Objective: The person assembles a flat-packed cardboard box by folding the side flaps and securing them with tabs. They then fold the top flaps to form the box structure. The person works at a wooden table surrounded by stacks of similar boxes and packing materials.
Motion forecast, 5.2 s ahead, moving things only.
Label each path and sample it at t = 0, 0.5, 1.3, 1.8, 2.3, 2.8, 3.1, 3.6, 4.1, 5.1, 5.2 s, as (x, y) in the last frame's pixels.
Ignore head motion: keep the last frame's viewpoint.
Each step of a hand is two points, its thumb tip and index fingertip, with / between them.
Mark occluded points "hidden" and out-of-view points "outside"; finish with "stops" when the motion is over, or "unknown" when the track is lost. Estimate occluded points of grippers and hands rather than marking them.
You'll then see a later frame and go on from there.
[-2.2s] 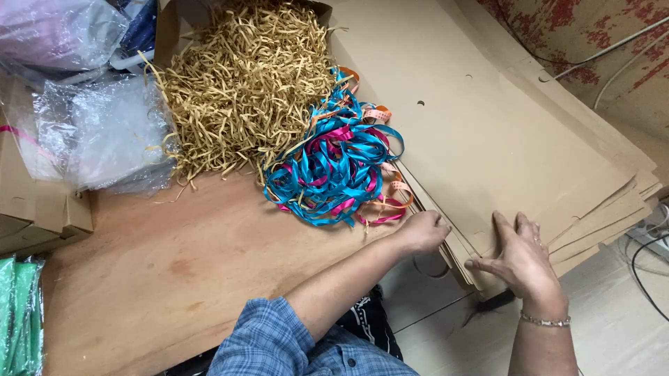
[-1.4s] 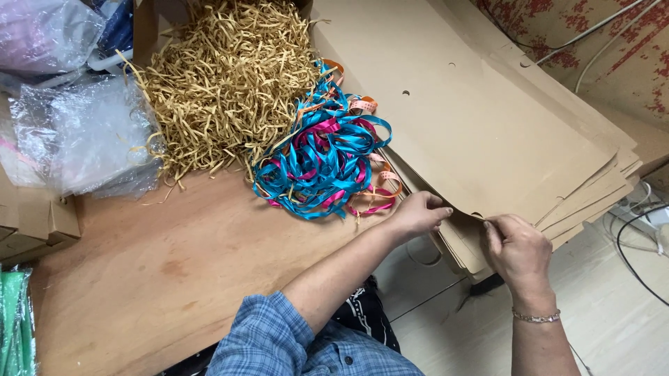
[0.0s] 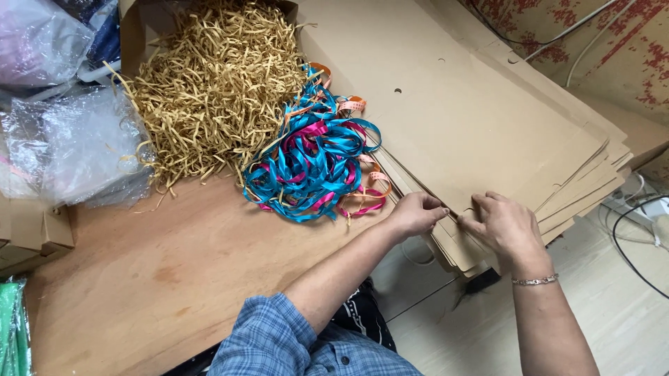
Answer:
flat brown cardboard box blank: (426, 82) (428, 82) (430, 80) (425, 82) (429, 76) (426, 78) (427, 75) (429, 74) (426, 92) (478, 81) (458, 82)
left hand: (449, 215)/(443, 209) (450, 209)/(444, 209) (443, 201)/(441, 197) (441, 179)/(441, 180) (409, 161)/(393, 124) (394, 161)/(380, 110) (388, 171)/(379, 120) (415, 131)/(404, 133) (430, 163)/(424, 176) (402, 162)/(398, 169) (414, 174)/(412, 186)
right hand: (457, 221)/(469, 198) (478, 200)/(482, 202) (502, 187)/(514, 194) (492, 191)/(501, 198) (537, 162)/(546, 177) (522, 171)/(532, 181) (540, 170)/(550, 183) (552, 173)/(561, 185) (430, 239)/(453, 236) (474, 170)/(466, 155) (464, 159)/(460, 138)

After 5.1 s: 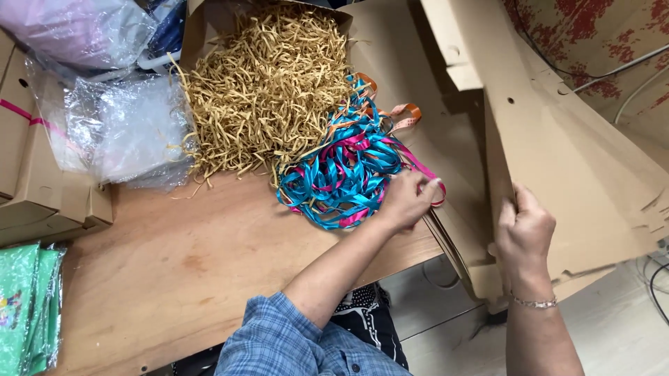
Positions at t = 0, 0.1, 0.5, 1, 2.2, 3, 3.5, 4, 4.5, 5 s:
flat brown cardboard box blank: (528, 110) (507, 109) (439, 102) (430, 104) (419, 102) (403, 78) (342, 112) (335, 124) (362, 97) (369, 85)
left hand: (439, 182)/(433, 187) (450, 195)/(445, 206) (402, 171)/(399, 156) (344, 162)/(349, 138) (297, 168)/(301, 139) (258, 126)/(277, 133) (277, 185)/(278, 165) (284, 184)/(286, 167) (209, 282)/(257, 250) (307, 243)/(304, 231)
right hand: (513, 199)/(506, 183) (506, 187)/(504, 166) (398, 200)/(400, 174) (398, 209)/(406, 195) (447, 203)/(449, 202) (412, 190)/(421, 180) (380, 208)/(399, 180) (277, 141)/(269, 137) (321, 86)/(312, 66) (350, 49)/(340, 35)

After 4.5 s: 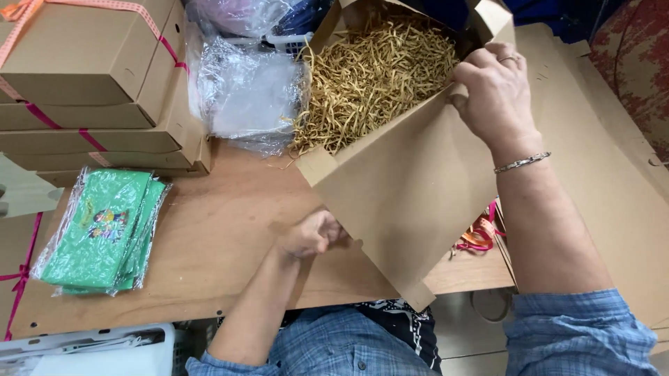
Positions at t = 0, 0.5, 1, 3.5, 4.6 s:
flat brown cardboard box blank: (491, 120) (509, 112) (476, 129) (467, 272) (392, 176)
left hand: (320, 249)/(355, 234) (394, 240)/(391, 229) (239, 135)/(234, 124) (298, 229)/(304, 208) (216, 160)/(214, 154)
right hand: (452, 101)/(452, 81) (492, 74)/(488, 60) (472, 126)/(489, 126) unknown

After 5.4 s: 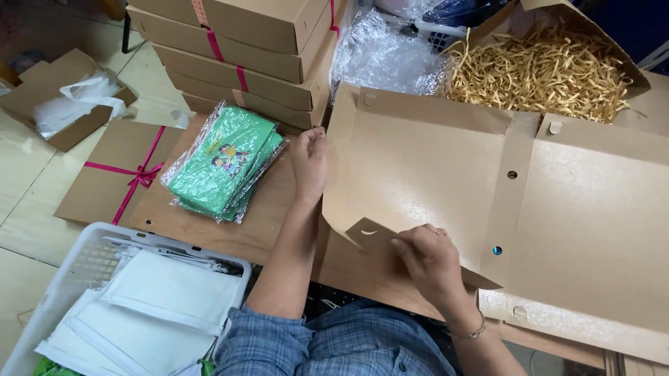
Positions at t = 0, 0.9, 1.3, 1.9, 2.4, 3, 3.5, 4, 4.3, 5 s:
flat brown cardboard box blank: (506, 213) (509, 212) (509, 214) (516, 215) (516, 217) (519, 215) (520, 214) (522, 214) (521, 214) (528, 212)
left hand: (325, 137)/(327, 134) (358, 179)/(350, 184) (362, 198)/(357, 205) (365, 219)/(367, 217) (365, 225)/(377, 221) (365, 229)/(374, 224) (365, 227)/(378, 224) (367, 223)/(372, 225) (368, 226)/(374, 231) (365, 226)/(381, 229)
right hand: (394, 242)/(394, 244) (403, 212)/(404, 210) (385, 228)/(383, 227) (376, 226)/(377, 232) (378, 228)/(377, 229) (378, 227)/(374, 225) (377, 228)/(373, 226) (378, 230)/(371, 227) (373, 231)/(369, 230) (378, 228)/(375, 235)

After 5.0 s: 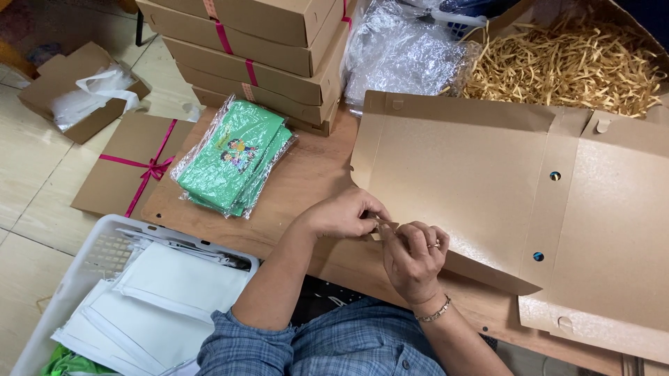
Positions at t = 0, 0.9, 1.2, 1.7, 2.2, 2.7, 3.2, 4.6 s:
flat brown cardboard box blank: (547, 216) (551, 217) (550, 216) (552, 218) (552, 217) (552, 217) (545, 226) (552, 238)
left hand: (374, 226)/(390, 230) (379, 233)/(382, 234) (380, 229)/(383, 233) (375, 235)/(379, 231) (379, 234)/(374, 229) (371, 259)/(370, 256) (364, 167)/(343, 155) (383, 131)/(382, 128)
right hand: (387, 229)/(384, 236) (393, 234)/(393, 243) (392, 233)/(391, 240) (391, 233)/(395, 236) (393, 232)/(398, 236) (390, 272)/(398, 256) (399, 284)/(400, 287) (411, 131)/(412, 127)

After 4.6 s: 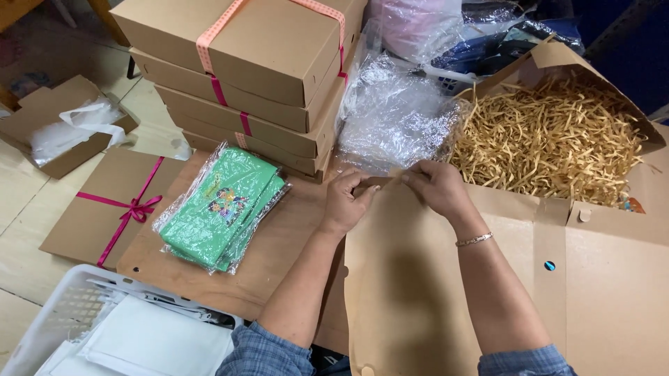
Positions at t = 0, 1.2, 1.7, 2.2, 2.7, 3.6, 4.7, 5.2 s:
flat brown cardboard box blank: (550, 308) (556, 335) (553, 340) (553, 339) (553, 338) (550, 339) (556, 347) (558, 344)
left hand: (376, 187)/(375, 183) (369, 194)/(375, 211) (394, 231)/(395, 233) (393, 234)/(392, 237) (395, 233)/(388, 237) (377, 229)/(383, 239) (387, 236)/(391, 240) (392, 235)/(399, 238)
right hand: (404, 185)/(405, 181) (393, 209)/(401, 208) (395, 214)/(398, 213) (396, 221)/(397, 219) (395, 222)/(394, 220) (389, 224)/(390, 222) (392, 227)/(393, 224) (394, 223)/(395, 220)

